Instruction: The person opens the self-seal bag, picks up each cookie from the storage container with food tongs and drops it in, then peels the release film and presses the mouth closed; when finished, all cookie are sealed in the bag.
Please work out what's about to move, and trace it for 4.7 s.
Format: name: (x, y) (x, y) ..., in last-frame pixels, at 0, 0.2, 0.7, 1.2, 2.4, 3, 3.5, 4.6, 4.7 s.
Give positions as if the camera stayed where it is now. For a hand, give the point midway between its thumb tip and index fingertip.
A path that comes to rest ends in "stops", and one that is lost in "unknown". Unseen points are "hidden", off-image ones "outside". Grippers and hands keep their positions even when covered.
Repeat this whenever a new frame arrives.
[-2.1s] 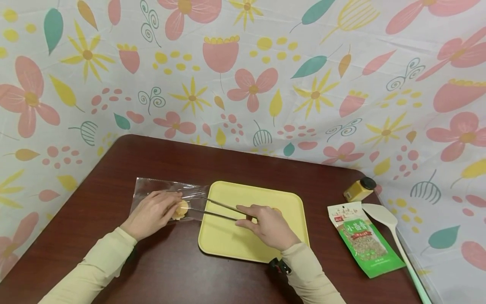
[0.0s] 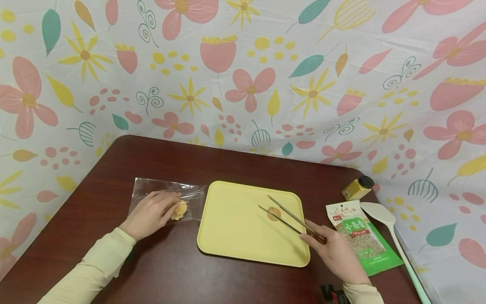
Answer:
metal food tongs: (292, 222) (292, 222) (292, 225) (293, 225) (296, 226) (296, 226) (296, 226) (300, 228) (300, 229)

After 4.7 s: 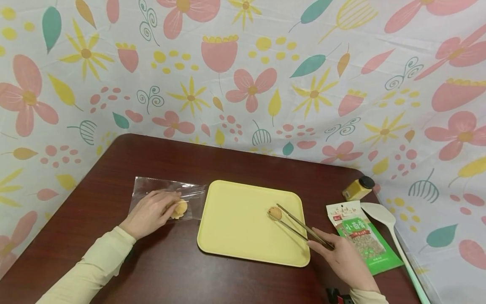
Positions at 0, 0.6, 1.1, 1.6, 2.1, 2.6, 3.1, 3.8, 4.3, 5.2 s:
metal food tongs: (301, 229) (302, 233) (302, 232) (293, 225) (272, 218) (256, 211) (242, 209) (223, 208) (215, 204) (214, 204)
small round cookie: (275, 214) (275, 213) (274, 213) (264, 205) (243, 202) (227, 197) (214, 197) (195, 199) (188, 194) (183, 196)
right hand: (316, 234) (318, 237) (317, 237) (309, 229) (288, 222) (273, 215) (260, 213) (240, 212) (231, 207) (233, 208)

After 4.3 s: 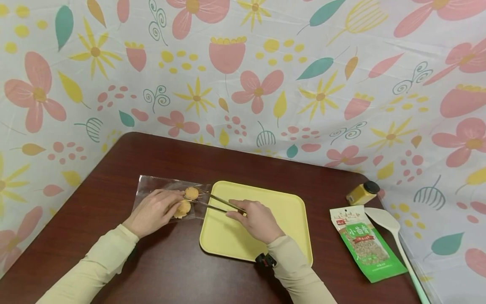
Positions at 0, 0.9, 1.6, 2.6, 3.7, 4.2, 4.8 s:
metal food tongs: (219, 204) (217, 205) (285, 211) (327, 240) hidden (327, 254) (327, 254)
clear self-seal plastic bag: (172, 195) (173, 195) (173, 196) (173, 199) (172, 203) (169, 203) (164, 200)
left hand: (191, 202) (191, 203) (191, 203) (186, 200) (178, 195) (175, 193) (171, 186)
right hand: (235, 208) (236, 209) (302, 223) (344, 258) (305, 212) (236, 199) (217, 189)

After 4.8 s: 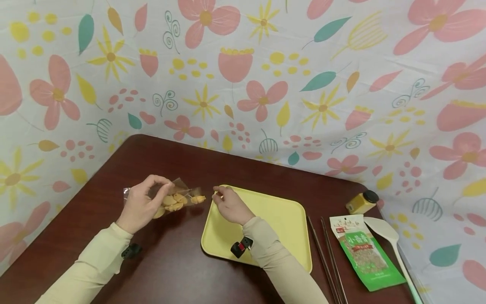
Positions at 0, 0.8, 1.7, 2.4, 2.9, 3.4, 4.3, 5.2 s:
clear self-seal plastic bag: (170, 199) (176, 187) (179, 202) (180, 202) (182, 203) (179, 202) (183, 197) (183, 198)
left hand: (178, 186) (164, 176) (173, 194) (176, 183) (179, 184) (177, 180) (170, 182) (171, 183)
right hand: (221, 192) (211, 185) (207, 176) (201, 167) (199, 165) (198, 208) (214, 187) (215, 189)

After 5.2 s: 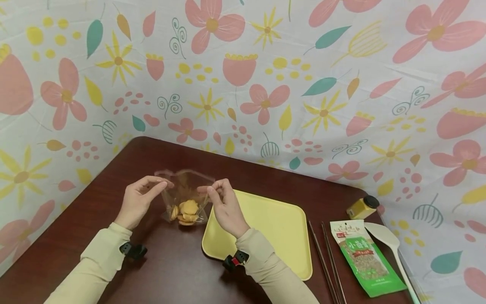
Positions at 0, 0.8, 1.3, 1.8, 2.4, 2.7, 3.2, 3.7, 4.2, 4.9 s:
clear self-seal plastic bag: (186, 198) (185, 202) (187, 200) (186, 199) (186, 196) (185, 199) (184, 200) (183, 200) (178, 203) (178, 209)
left hand: (175, 184) (172, 186) (168, 183) (172, 179) (167, 182) (168, 181) (173, 182) (174, 181) (182, 182) (187, 186)
right hand: (218, 191) (221, 187) (219, 187) (218, 188) (223, 184) (222, 183) (223, 184) (224, 184) (200, 180) (184, 178)

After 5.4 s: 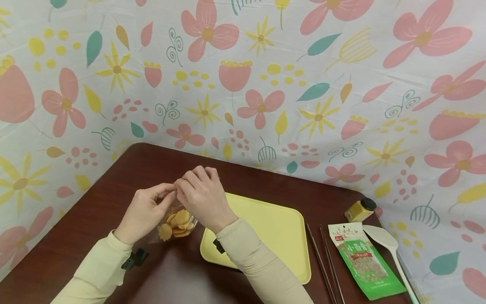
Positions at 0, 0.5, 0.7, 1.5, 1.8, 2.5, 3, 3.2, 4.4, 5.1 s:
thin release film strip: hidden hidden hidden (190, 181) (196, 179) (208, 177) (217, 176) (224, 175) (241, 180) (220, 182)
left hand: (186, 193) (187, 192) (188, 192) (187, 190) (182, 188) (175, 187) (172, 187) (170, 187) (166, 187) (163, 188)
right hand: (187, 183) (188, 184) (189, 182) (203, 173) (212, 170) (231, 166) (242, 166) (251, 166) (271, 168) (232, 175)

